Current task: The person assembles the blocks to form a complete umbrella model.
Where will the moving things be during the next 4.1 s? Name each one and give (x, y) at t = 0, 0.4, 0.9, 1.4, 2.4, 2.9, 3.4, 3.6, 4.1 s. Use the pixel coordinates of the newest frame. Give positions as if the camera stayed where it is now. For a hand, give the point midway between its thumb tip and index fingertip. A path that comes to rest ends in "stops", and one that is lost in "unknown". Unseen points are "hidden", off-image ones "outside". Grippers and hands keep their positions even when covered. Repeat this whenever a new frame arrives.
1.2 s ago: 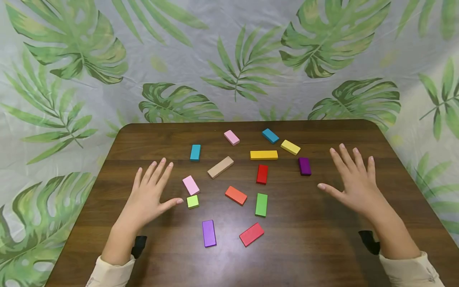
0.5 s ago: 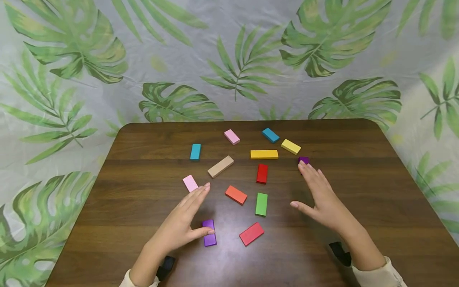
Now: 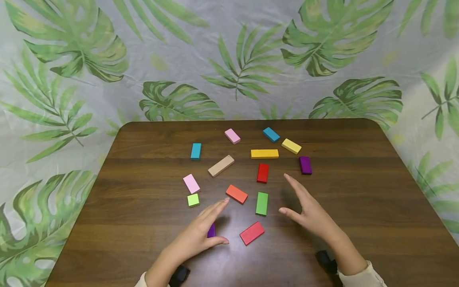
left hand: (231, 220) (239, 223) (249, 232) (252, 231) (255, 234) stops
right hand: (285, 192) (276, 196) (271, 200) (267, 202) (265, 203) (264, 205) stops

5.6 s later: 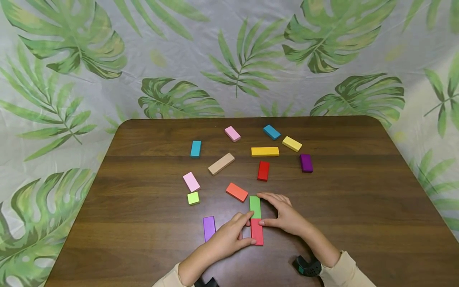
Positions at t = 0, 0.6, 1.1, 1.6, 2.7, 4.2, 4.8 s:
orange block: (237, 191) (237, 191) (237, 191) (237, 191) (237, 191) (243, 183) (248, 181)
right hand: (260, 207) (259, 206) (259, 206) (261, 200) (247, 189) (252, 185) (259, 181)

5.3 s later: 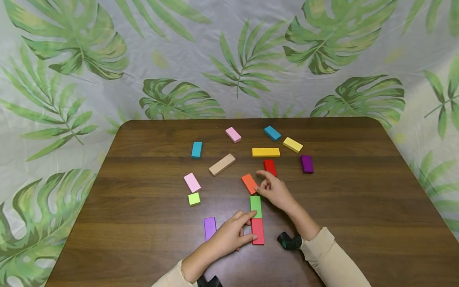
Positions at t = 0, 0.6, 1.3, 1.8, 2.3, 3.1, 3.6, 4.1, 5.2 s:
left hand: (260, 223) (260, 223) (260, 223) (260, 222) (260, 222) (259, 208) stops

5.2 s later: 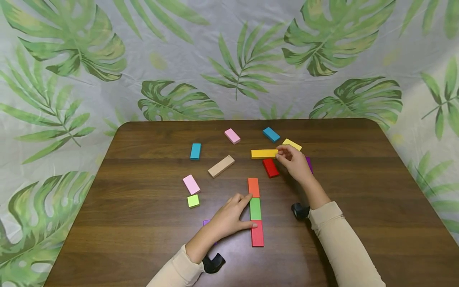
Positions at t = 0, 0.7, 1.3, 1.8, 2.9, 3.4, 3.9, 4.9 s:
long yellow block: (265, 154) (265, 154) (266, 151) (258, 153) (256, 165) (260, 167) (264, 169) (264, 170)
dark red block: (270, 167) (270, 167) (270, 167) (270, 167) hidden hidden hidden (291, 159)
right hand: (278, 152) (278, 152) (278, 154) (270, 156) (268, 165) (271, 167) (275, 168) (270, 169)

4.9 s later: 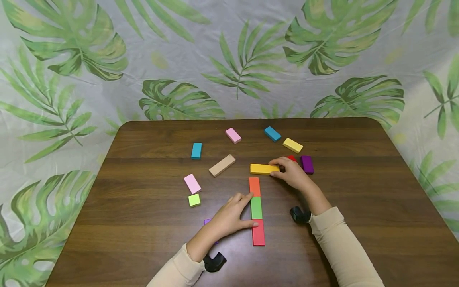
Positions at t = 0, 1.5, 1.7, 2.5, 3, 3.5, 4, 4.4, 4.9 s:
right hand: (272, 168) (274, 172) (274, 172) (274, 172) (272, 168) (262, 174) (259, 178) stops

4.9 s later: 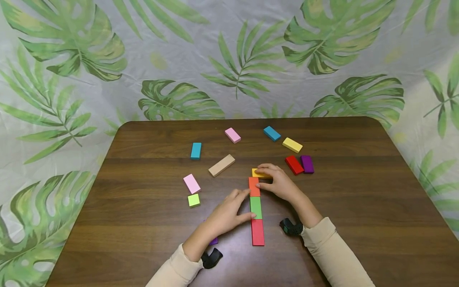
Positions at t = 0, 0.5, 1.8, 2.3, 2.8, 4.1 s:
long natural wood block: (222, 165) (222, 165) (222, 165) (227, 166) (233, 170) (239, 173)
light purple block: (214, 242) (209, 223) (211, 209) stops
left hand: (256, 200) (239, 177) (218, 171) (221, 168) (227, 170) (232, 172)

